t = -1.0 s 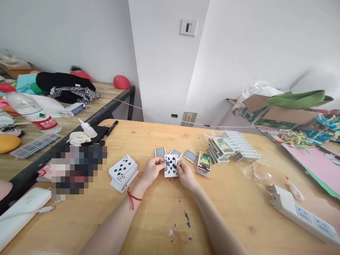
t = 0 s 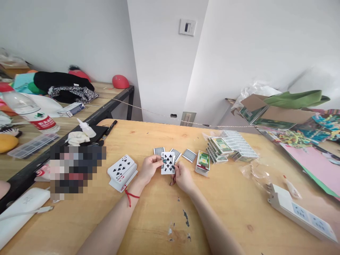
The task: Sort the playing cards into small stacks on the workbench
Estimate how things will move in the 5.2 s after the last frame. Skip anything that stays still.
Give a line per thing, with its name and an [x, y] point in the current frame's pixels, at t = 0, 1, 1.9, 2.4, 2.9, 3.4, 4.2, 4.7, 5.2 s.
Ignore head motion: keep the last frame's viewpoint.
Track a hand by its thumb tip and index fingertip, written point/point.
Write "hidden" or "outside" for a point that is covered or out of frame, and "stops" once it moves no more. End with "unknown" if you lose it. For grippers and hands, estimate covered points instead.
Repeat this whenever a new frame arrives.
eight of spades playing card: [168, 163] [170, 166] [171, 169] [174, 169] [174, 168] [173, 171] [173, 174] [173, 174] [166, 158]
left hand: [164, 162]/[165, 162] [165, 162]/[169, 158] [168, 164]/[171, 160] [168, 164]/[170, 165] [168, 164]/[172, 162] [169, 163]/[173, 162] [169, 165]/[172, 169] [168, 164]/[170, 167] [162, 160]/[164, 159]
right hand: [173, 165]/[175, 170] [178, 161]/[174, 161] [177, 164]/[173, 161] [178, 162]/[174, 162] [178, 162]/[175, 163] [175, 164]/[173, 165] [175, 167]/[171, 167] [174, 165]/[172, 169] [174, 165]/[168, 164]

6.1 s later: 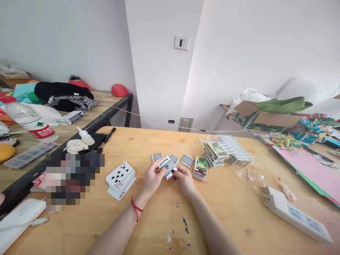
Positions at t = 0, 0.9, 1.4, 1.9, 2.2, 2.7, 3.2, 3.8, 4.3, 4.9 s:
eight of spades playing card: [167, 167] [169, 170] [171, 172] [171, 171] [171, 171] [171, 172] [173, 171] [172, 170] [168, 167] [167, 175]
left hand: [165, 166]/[164, 157] [165, 166]/[166, 160] [165, 170]/[171, 162] [166, 165]/[168, 168] [168, 168]/[169, 170] [169, 167]/[169, 172] [170, 171]/[171, 172] [171, 169]/[168, 172] [169, 167]/[171, 162] [167, 174]/[173, 170]
right hand: [173, 171]/[173, 172] [173, 169]/[168, 169] [173, 169]/[168, 171] [174, 169]/[169, 169] [174, 169]/[169, 171] [174, 169]/[169, 171] [175, 168]/[172, 170] [175, 167]/[170, 167] [170, 173]/[167, 163] [167, 183]/[168, 167]

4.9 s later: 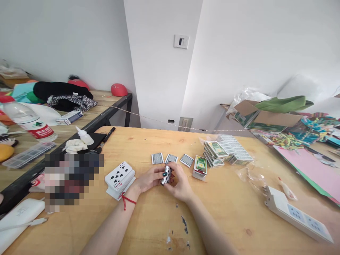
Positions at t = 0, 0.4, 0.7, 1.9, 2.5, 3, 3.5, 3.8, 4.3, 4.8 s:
eight of spades playing card: [167, 175] [166, 176] [165, 176] [170, 169] [170, 169] [171, 169] [173, 169] [173, 171] [169, 165] [167, 174]
left hand: [167, 174]/[173, 170] [165, 175]/[172, 172] [163, 173]/[171, 170] [169, 177]/[170, 162] [168, 175]/[170, 162] [168, 177]/[172, 164] [169, 178]/[174, 167] [171, 179]/[171, 162] [167, 169]/[171, 164] [165, 172]/[171, 168]
right hand: [167, 183]/[167, 167] [165, 185]/[166, 166] [165, 186]/[167, 166] [173, 172]/[170, 164] [171, 173]/[170, 163] [169, 177]/[170, 165] [170, 177]/[171, 166] [174, 169]/[171, 168] [175, 171]/[173, 159] [167, 181]/[165, 165]

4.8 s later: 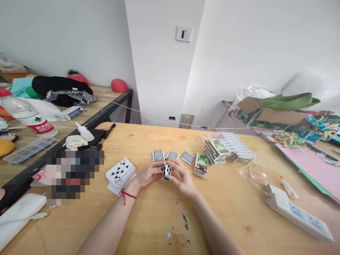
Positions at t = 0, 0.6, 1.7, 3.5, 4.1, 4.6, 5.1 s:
left hand: [166, 169]/[171, 165] [166, 165]/[170, 166] [171, 176]/[173, 158] [171, 175]/[173, 162] [169, 174]/[172, 162] stops
right hand: [168, 178]/[166, 162] [166, 180]/[167, 161] [176, 164]/[170, 162] [177, 163]/[170, 172] [174, 164]/[169, 172] [173, 167]/[170, 173] [173, 170]/[168, 173]

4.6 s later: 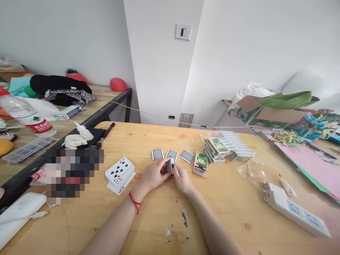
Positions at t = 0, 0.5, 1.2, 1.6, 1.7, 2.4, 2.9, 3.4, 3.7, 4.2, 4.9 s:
left hand: [169, 173]/[171, 160] [167, 172]/[169, 159] [168, 173]/[168, 160] [169, 174]/[168, 164] [169, 174]/[168, 166] [170, 172]/[175, 161] [172, 172]/[169, 166] [166, 165]/[165, 163] [165, 163]/[161, 166] [166, 165]/[164, 165] [165, 164]/[165, 158]
right hand: [172, 166]/[169, 172] [172, 168]/[168, 172] [172, 171]/[166, 163] [170, 175]/[167, 160] [170, 175]/[168, 160] [169, 171]/[171, 159] [173, 165]/[170, 163] [175, 164]/[176, 163] [173, 167]/[173, 166] [174, 166]/[175, 166] [178, 161]/[176, 161]

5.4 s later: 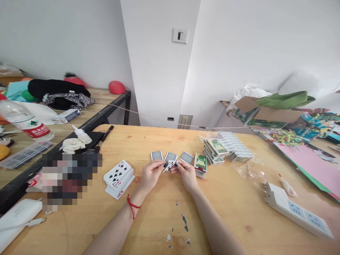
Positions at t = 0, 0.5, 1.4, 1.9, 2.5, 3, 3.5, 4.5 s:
left hand: [165, 166]/[167, 164] [165, 168]/[168, 165] [167, 166]/[169, 171] [166, 167]/[168, 170] [168, 168]/[170, 169] [167, 168]/[170, 168] [168, 167]/[165, 155] [170, 176]/[172, 159]
right hand: [176, 164]/[174, 164] [176, 165]/[173, 164] [176, 163]/[175, 165] [174, 164]/[174, 168] [177, 165]/[175, 162] [174, 167]/[172, 165] [173, 170]/[171, 159] [172, 175]/[167, 165]

